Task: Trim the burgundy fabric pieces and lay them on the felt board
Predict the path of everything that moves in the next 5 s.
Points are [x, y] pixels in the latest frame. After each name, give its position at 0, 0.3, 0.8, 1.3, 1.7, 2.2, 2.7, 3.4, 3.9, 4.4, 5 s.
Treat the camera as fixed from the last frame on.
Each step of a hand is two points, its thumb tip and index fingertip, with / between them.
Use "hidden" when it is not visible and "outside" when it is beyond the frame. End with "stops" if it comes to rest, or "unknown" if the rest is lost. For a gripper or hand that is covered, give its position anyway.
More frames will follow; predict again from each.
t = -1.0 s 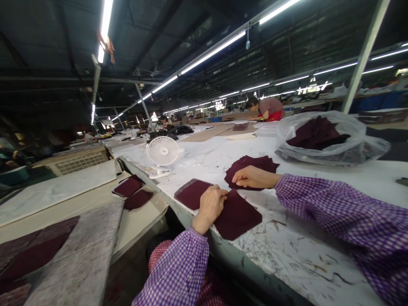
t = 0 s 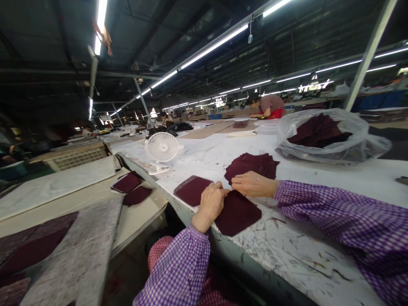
burgundy fabric piece: [237, 213] [237, 212] [233, 214] [230, 216] [230, 215] [243, 169] [248, 165] stops
burgundy fabric piece: [192, 190] [192, 190] [192, 190] [192, 190] [192, 190] [194, 185] [198, 188] [195, 187] [199, 188] [146, 190] [194, 198]
left hand: [226, 193]/[231, 196] [226, 194]/[231, 198] [212, 199]/[217, 200] [208, 200]/[213, 201] [202, 198]/[203, 193] [205, 191]/[206, 191] [198, 189]/[202, 191] [199, 189]/[203, 191] [196, 188]/[199, 190] [135, 191]/[137, 184] [198, 195]/[198, 201]
right hand: [236, 189]/[237, 191] [242, 184]/[238, 188] [239, 191]/[233, 197] [235, 193]/[216, 197] [227, 196]/[217, 193] [251, 160]/[250, 156] [215, 178]/[206, 176] [214, 172]/[208, 174] [214, 176]/[210, 179] [201, 192]/[199, 186] [210, 186]/[202, 183]

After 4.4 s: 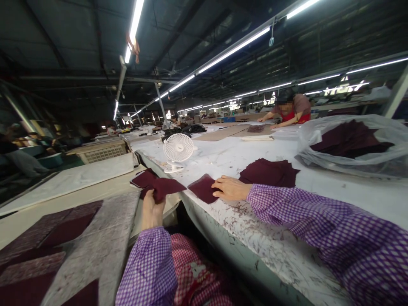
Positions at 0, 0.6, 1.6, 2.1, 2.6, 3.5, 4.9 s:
burgundy fabric piece: [163, 187] [213, 198] [241, 227] [254, 224] [254, 225] [253, 225] [248, 194]
burgundy fabric piece: [205, 189] [205, 189] [205, 189] [205, 189] [205, 189] [205, 189] [213, 185]
left hand: [153, 187]/[155, 181] [212, 196]/[212, 202] [231, 202]/[233, 202] [242, 201]/[245, 201] [241, 200]/[245, 204] [231, 205]/[237, 207] [217, 195]/[218, 196]
right hand: [214, 194]/[212, 188] [224, 189]/[215, 185] [245, 208]/[234, 192] [253, 193]/[249, 195] [251, 196]/[250, 198] [254, 201]/[244, 204] [250, 180]/[250, 181]

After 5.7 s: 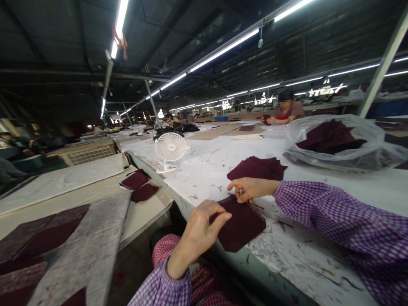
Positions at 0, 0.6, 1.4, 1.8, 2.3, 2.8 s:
burgundy fabric piece: [240, 223] [245, 218] [247, 221] stops
left hand: [229, 213]/[227, 217] [229, 196]/[231, 197] [232, 197]/[237, 199] [233, 197]/[237, 201] [222, 205]/[227, 206] [221, 207]/[223, 207]
right hand: [239, 203]/[228, 191] [241, 185]/[241, 188] [241, 192]/[240, 195] [243, 187]/[238, 191] [242, 194]/[235, 198] [243, 203]/[227, 206]

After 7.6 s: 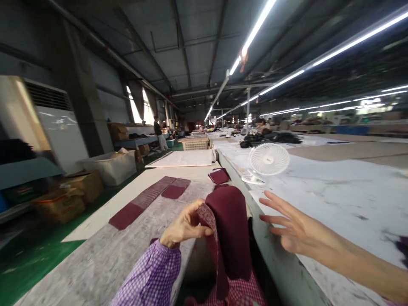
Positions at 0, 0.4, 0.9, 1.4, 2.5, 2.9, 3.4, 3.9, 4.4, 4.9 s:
burgundy fabric piece: [232, 225] [322, 238] outside [373, 269] outside outside outside outside outside outside
burgundy fabric piece: [214, 248] [301, 299] [323, 304] hidden outside stops
left hand: [209, 233]/[209, 214] [272, 244]/[269, 219] [291, 238]/[282, 233] [307, 228]/[300, 223] [320, 263]/[319, 260] [323, 240]/[332, 247] outside/[383, 281] [394, 304]/[393, 295] outside outside
right hand: [278, 239]/[271, 193] [332, 243]/[299, 218] outside/[401, 203] outside/[401, 270] outside outside outside/[391, 260] outside outside outside

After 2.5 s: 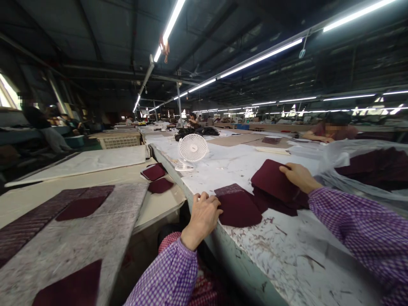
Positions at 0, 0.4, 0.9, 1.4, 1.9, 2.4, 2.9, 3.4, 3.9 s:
burgundy fabric piece: [274, 180] [266, 189] [250, 233] [274, 266] [266, 246] stops
left hand: [222, 209]/[222, 208] [220, 194]/[224, 197] [240, 226]/[239, 203] [241, 211]/[244, 208] [250, 218]/[256, 217] [250, 217]/[255, 214] [248, 215]/[255, 218] [250, 215]/[257, 222] [234, 218]/[239, 222]
right hand: [279, 167]/[279, 171] [265, 176]/[263, 179] [256, 213]/[242, 191] [270, 221]/[254, 206] [271, 209]/[265, 209] [268, 213]/[266, 215] [266, 213]/[265, 216] [274, 212]/[262, 212] [271, 222]/[254, 221]

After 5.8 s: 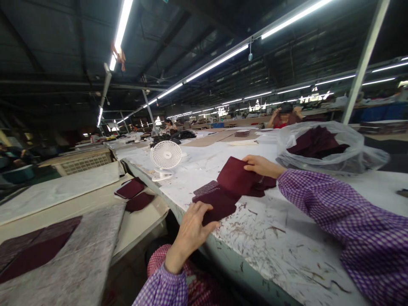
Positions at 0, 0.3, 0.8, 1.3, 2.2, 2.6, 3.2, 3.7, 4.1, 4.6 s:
burgundy fabric piece: [238, 177] [249, 174] stops
burgundy fabric piece: [217, 204] [217, 200] [193, 191] [229, 215] [238, 227] [237, 227] [237, 226] [232, 228] stops
left hand: [220, 223]/[214, 211] [213, 212]/[215, 216] [185, 195]/[186, 201] [232, 233]/[234, 237] [226, 204]/[231, 205] [224, 204]/[232, 205] [225, 206]/[235, 206] [212, 210]/[218, 212] [209, 211]/[212, 213] [201, 205]/[208, 200]
right hand: [245, 168]/[241, 166] [261, 170]/[259, 161] [224, 203]/[222, 203] [234, 207]/[224, 198] [240, 198]/[237, 200] [239, 200]/[240, 203] [240, 200]/[232, 203] [243, 206]/[228, 208] [237, 206]/[217, 209] [228, 210]/[210, 207]

